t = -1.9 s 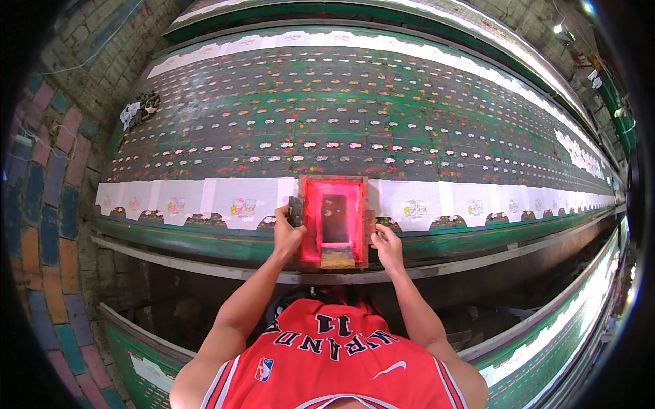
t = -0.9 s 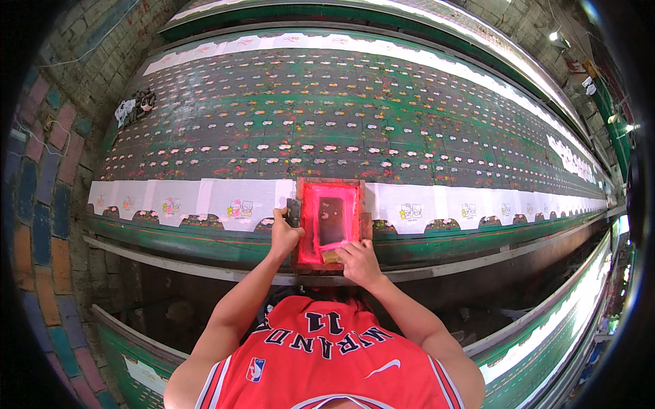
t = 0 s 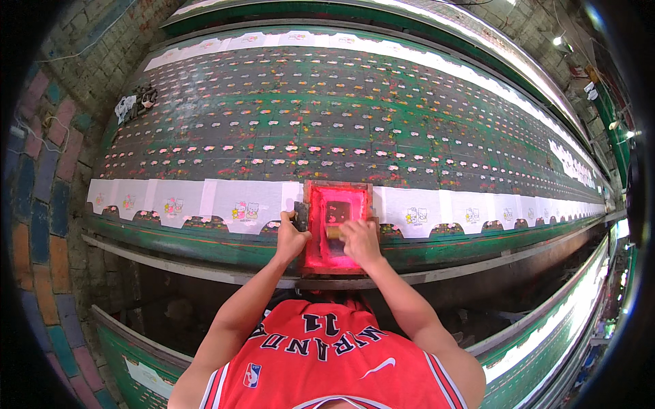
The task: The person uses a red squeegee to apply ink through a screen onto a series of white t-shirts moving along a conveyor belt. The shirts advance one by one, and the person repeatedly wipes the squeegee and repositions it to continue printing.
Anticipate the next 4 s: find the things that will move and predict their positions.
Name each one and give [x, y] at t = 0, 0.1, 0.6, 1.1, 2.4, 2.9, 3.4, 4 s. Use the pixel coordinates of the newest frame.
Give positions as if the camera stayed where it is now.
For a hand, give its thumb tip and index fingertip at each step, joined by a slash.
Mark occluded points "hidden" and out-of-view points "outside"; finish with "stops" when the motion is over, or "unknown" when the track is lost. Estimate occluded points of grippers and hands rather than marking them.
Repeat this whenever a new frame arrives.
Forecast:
wooden printing screen with pink ink: [338, 226] [339, 226] [338, 227] [389, 224] [411, 230] stops
small yellow wooden squeegee: [342, 232] [343, 249] [341, 265] [391, 262] [420, 252] [409, 227] [419, 200] [419, 254]
left hand: [309, 232]/[293, 214] [309, 232]/[293, 213] [309, 232]/[294, 213] [361, 232]/[344, 212] [387, 236]/[373, 219] [381, 220]/[375, 217] stops
right hand: [345, 238]/[341, 229] [345, 256]/[343, 247] [375, 239]/[381, 234] [425, 234]/[422, 238] [424, 261]/[424, 252] [411, 232]/[414, 226] [421, 205]/[420, 197] [425, 258]/[422, 250]

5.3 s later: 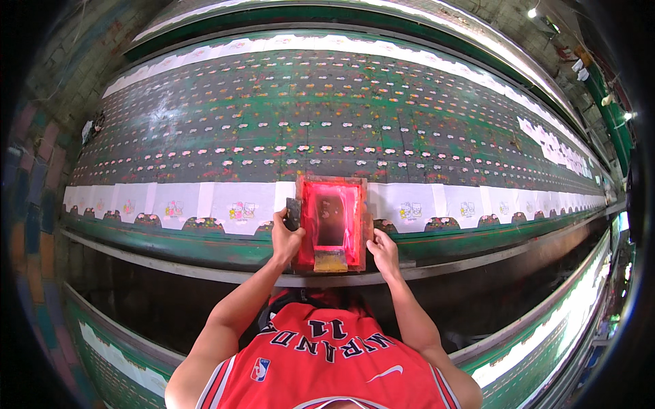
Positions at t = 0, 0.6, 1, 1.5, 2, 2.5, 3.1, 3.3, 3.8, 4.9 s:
wooden printing screen with pink ink: [331, 223] [331, 225] [330, 225] [330, 225] [330, 225] [331, 224] [331, 225] [331, 225] [332, 224] [407, 222]
small yellow wooden squeegee: [331, 263] [330, 263] [330, 263] [332, 263] [331, 255] [332, 212] [336, 237] [336, 260] [337, 261] [410, 257]
left hand: [300, 228]/[284, 210] [302, 229]/[285, 211] [302, 230]/[285, 211] [303, 232]/[287, 212] [303, 231]/[285, 212] [303, 231]/[287, 212] [304, 231]/[288, 213] [303, 230]/[288, 212] [305, 228]/[289, 208] [381, 228]/[364, 211]
right hand: [366, 241]/[371, 229] [365, 244]/[372, 229] [365, 243]/[371, 229] [339, 271]/[344, 255] [337, 263]/[335, 253] [339, 218]/[334, 210] [341, 241]/[338, 233] [340, 265]/[339, 255] [368, 237]/[371, 229] [436, 235]/[436, 225]

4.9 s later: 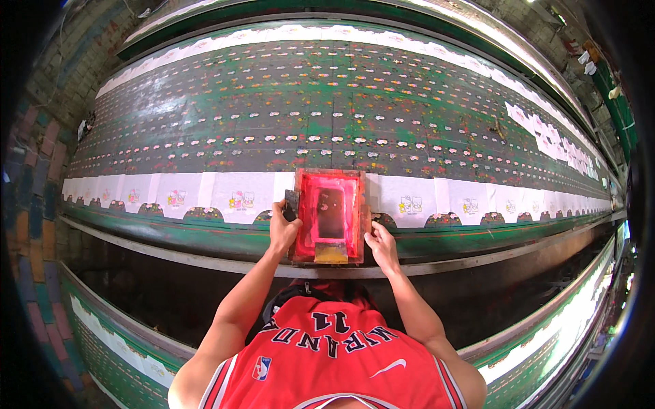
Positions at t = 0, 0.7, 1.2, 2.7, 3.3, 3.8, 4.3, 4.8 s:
wooden printing screen with pink ink: [330, 216] [330, 215] [331, 216] [330, 216] [329, 217] [337, 215] [402, 216] [405, 217]
small yellow wooden squeegee: [331, 255] [332, 253] [332, 253] [333, 186] [328, 256] [337, 255] [403, 255] [405, 254]
left hand: [298, 219]/[282, 201] [300, 220]/[284, 202] [301, 220]/[285, 201] [302, 221]/[286, 203] [302, 221]/[286, 202] [308, 219]/[291, 199] [377, 221]/[359, 202] [380, 222]/[363, 203]
right hand: [365, 233]/[371, 221] [367, 232]/[371, 224] [366, 233]/[374, 222] [335, 192]/[333, 186] [330, 264]/[332, 249] [374, 228]/[378, 220] [432, 227]/[434, 219] [435, 229]/[437, 219]

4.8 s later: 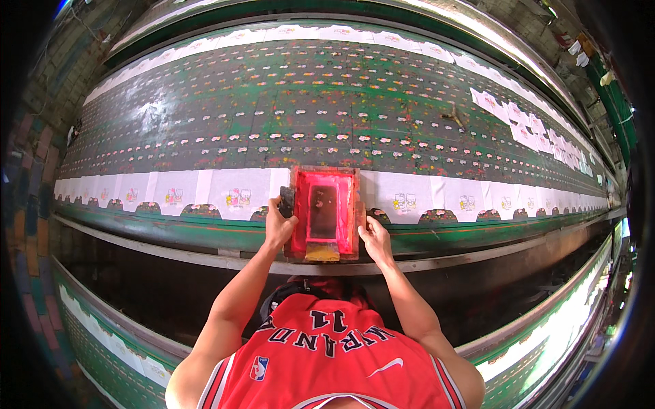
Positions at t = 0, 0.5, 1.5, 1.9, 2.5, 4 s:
wooden printing screen with pink ink: [323, 213] [324, 213] [326, 212] [326, 212] [322, 213] [400, 214]
small yellow wooden squeegee: [322, 253] [323, 253] [328, 193] [328, 194] [325, 253] [402, 252]
left hand: [294, 218]/[278, 198] [295, 218]/[279, 199] [296, 219]/[280, 198] [298, 220]/[282, 200] [297, 218]/[281, 200] [375, 219]/[361, 199]
right hand: [358, 227]/[366, 217] [328, 262]/[331, 243] [330, 199]/[328, 191] [328, 200]/[328, 194] [344, 240]/[351, 227] [431, 226]/[432, 217]

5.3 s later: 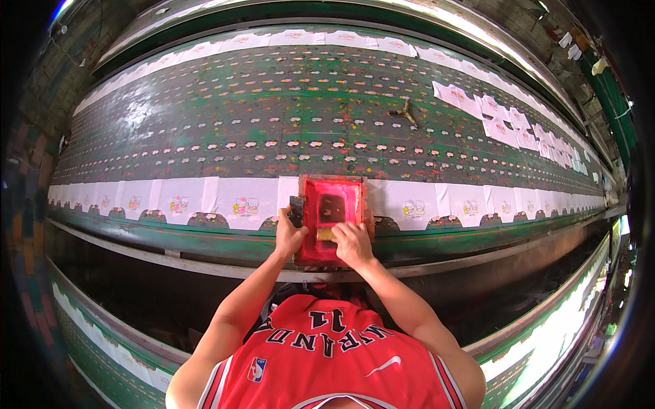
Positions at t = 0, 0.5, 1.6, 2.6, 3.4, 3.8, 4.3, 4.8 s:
wooden printing screen with pink ink: [332, 221] [333, 221] [371, 218] [410, 221] [408, 224] [410, 221] stops
small yellow wooden squeegee: [333, 234] [335, 195] [373, 256] [412, 254] [417, 248] [415, 224] [415, 200] [420, 253]
left hand: [305, 228]/[288, 208] [306, 228]/[290, 208] [344, 224]/[327, 202] [386, 226]/[370, 207] stops
right hand: [337, 238]/[335, 232] [340, 201]/[338, 194] [405, 233]/[409, 223] [438, 232]/[440, 223] [420, 255]/[420, 246] [418, 229]/[417, 222] [418, 205]/[416, 199] [423, 258]/[428, 242]

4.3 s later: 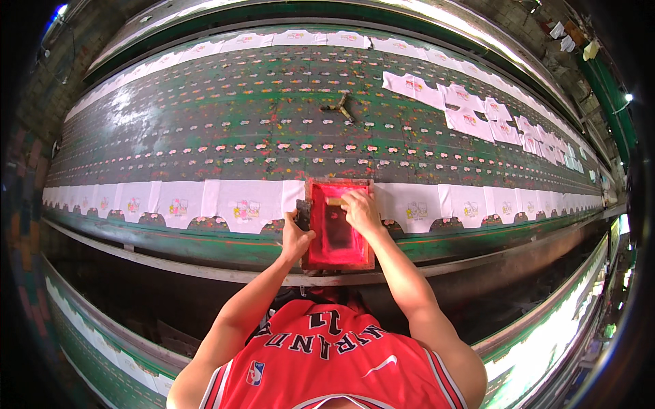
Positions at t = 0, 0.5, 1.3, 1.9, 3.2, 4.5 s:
wooden printing screen with pink ink: [339, 224] [339, 224] [404, 219] [414, 222] stops
small yellow wooden squeegee: [342, 201] [341, 260] [406, 254] [416, 255] [418, 231] [416, 256]
left hand: [311, 232]/[294, 211] [312, 231]/[295, 211] [378, 227]/[360, 206] [391, 229]/[375, 207] stops
right hand: [346, 207]/[343, 201] [347, 266]/[351, 249] [435, 231]/[437, 222] [441, 234]/[443, 225] [421, 235]/[420, 228] [442, 232]/[444, 224]

